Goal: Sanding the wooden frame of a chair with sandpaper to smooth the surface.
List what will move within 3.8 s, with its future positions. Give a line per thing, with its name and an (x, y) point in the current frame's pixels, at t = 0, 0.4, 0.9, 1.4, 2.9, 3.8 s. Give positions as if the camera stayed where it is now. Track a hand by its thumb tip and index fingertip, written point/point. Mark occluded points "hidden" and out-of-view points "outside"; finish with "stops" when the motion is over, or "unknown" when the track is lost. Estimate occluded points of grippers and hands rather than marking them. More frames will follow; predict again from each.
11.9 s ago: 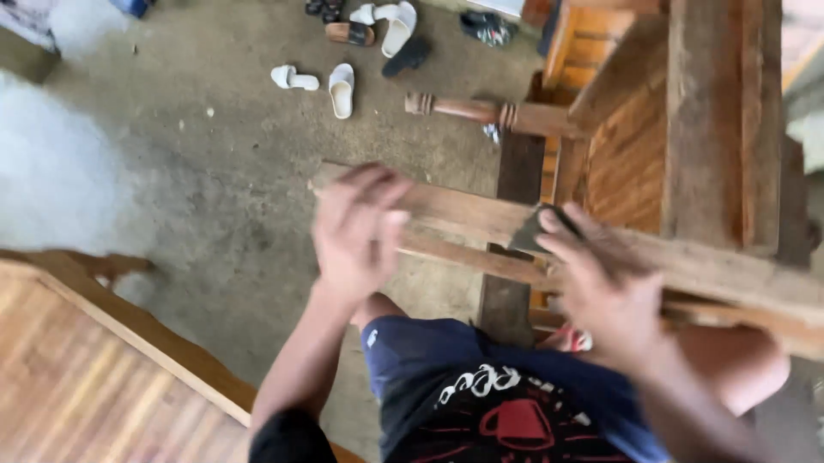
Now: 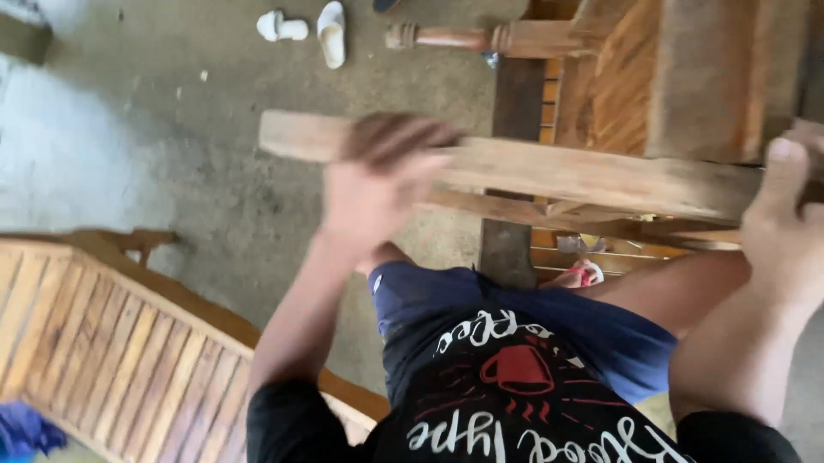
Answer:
dark gray sandpaper piece: (445, 136) (517, 147) (659, 176) (679, 165) (642, 173) (671, 164)
left hand: (455, 155)/(467, 145) (530, 150)/(554, 151) (616, 179)/(653, 163) (638, 179)/(659, 166) (621, 186)/(643, 171) (632, 167)/(658, 175)
right hand: (797, 149)/(793, 142) outside outside outside outside outside

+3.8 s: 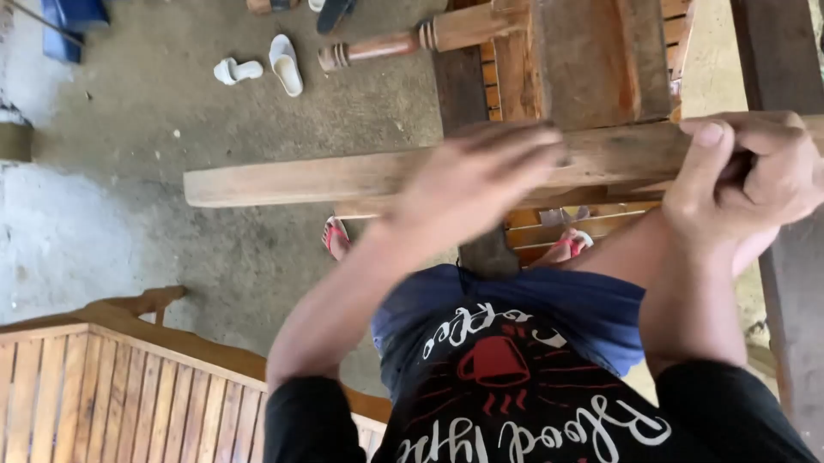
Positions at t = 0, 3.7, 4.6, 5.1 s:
dark gray sandpaper piece: (554, 145) hidden (534, 173) (586, 176)
left hand: (522, 155)/(543, 159) (137, 246)/(146, 223) (466, 140)/(441, 169) (461, 138)/(443, 164)

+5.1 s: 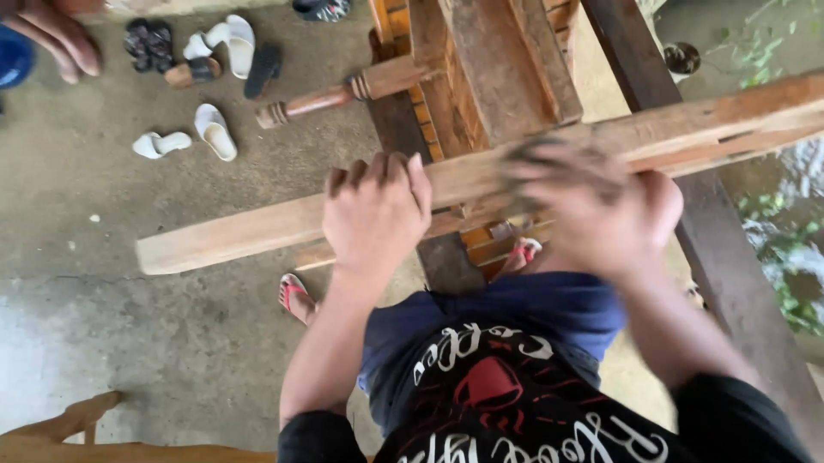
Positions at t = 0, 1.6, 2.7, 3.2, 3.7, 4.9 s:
dark gray sandpaper piece: (525, 174) hidden (687, 124) (679, 124) hidden hidden
left hand: (411, 157)/(397, 185) (442, 150)/(426, 180) (442, 149)/(429, 186) (443, 150)/(430, 181) (444, 151)/(430, 185) (444, 146)/(431, 177)
right hand: (543, 174)/(519, 169) (639, 162)/(597, 129) (684, 141)/(659, 130) (703, 158)/(710, 146) (654, 149)/(625, 150) (676, 162)/(680, 140)

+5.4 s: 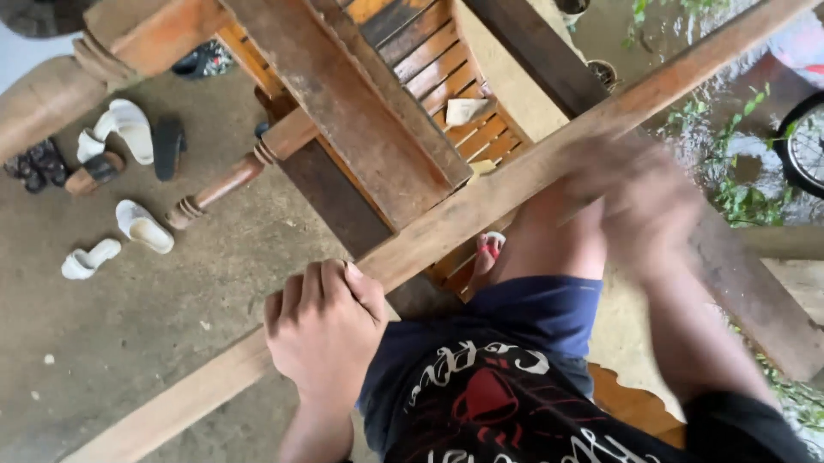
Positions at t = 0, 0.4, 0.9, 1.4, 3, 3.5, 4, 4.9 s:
dark gray sandpaper piece: hidden hidden hidden (416, 255) (351, 299) (366, 291) (379, 284) (463, 259)
left hand: (342, 269)/(343, 299) (342, 266)/(343, 297) (346, 269)/(346, 294) (343, 273)/(341, 294) (219, 339)/(244, 354) (182, 360)/(209, 383) (206, 355)/(219, 352) (404, 267)/(366, 259)
right hand: (576, 161)/(581, 180) (629, 127)/(573, 124) (571, 165)/(549, 173) (437, 261)/(421, 261) (388, 292)/(339, 301) (341, 339)/(313, 310) (416, 293)/(384, 278) (517, 227)/(490, 220)

